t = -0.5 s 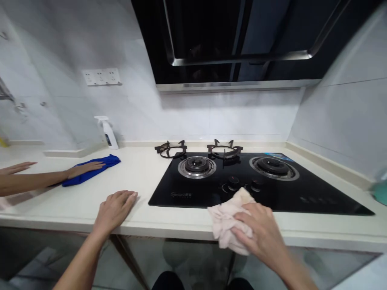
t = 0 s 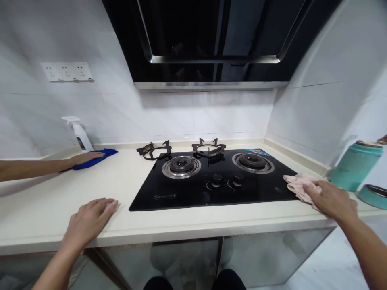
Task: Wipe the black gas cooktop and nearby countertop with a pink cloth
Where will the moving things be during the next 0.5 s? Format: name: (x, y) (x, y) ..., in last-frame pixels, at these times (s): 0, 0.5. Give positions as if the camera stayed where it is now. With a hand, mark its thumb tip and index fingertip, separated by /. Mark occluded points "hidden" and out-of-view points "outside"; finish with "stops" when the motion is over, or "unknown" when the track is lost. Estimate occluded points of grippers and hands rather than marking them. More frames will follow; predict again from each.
pink cloth: (245, 210) (272, 204)

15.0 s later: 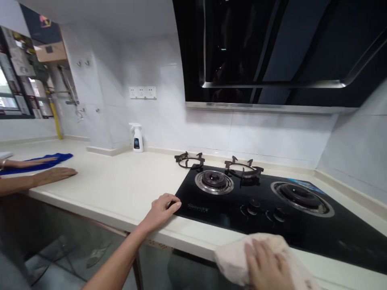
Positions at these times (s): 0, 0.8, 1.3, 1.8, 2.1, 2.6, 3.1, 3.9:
pink cloth: (257, 260) (179, 236) (214, 250) (254, 254) (202, 215) (181, 199) (228, 207) (189, 217)
left hand: (179, 202)/(180, 205) (177, 205)/(181, 204) (180, 212)/(182, 205) (184, 211)/(188, 202) (178, 202)/(178, 189) (175, 198)/(171, 187) (179, 206)/(177, 198) (174, 202)/(175, 196)
right hand: (254, 264)/(245, 247) (163, 234)/(161, 222) (216, 254)/(202, 237) (243, 247)/(234, 231) (188, 203)/(191, 200) (170, 192)/(173, 192) (223, 200)/(226, 198) (171, 219)/(176, 200)

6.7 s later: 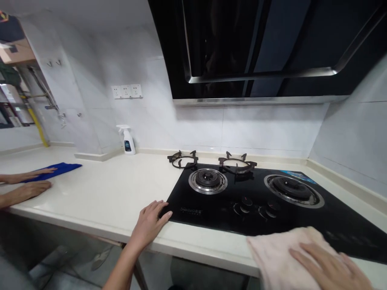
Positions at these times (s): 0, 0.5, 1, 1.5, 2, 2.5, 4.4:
pink cloth: hidden hidden (234, 252) (180, 242) (177, 224) (191, 222) (172, 197)
left hand: (169, 212)/(168, 205) (170, 214)/(169, 206) (170, 216)/(169, 206) (159, 208)/(165, 206) (139, 216)/(145, 214) (201, 226)/(201, 208) (179, 198)/(174, 187)

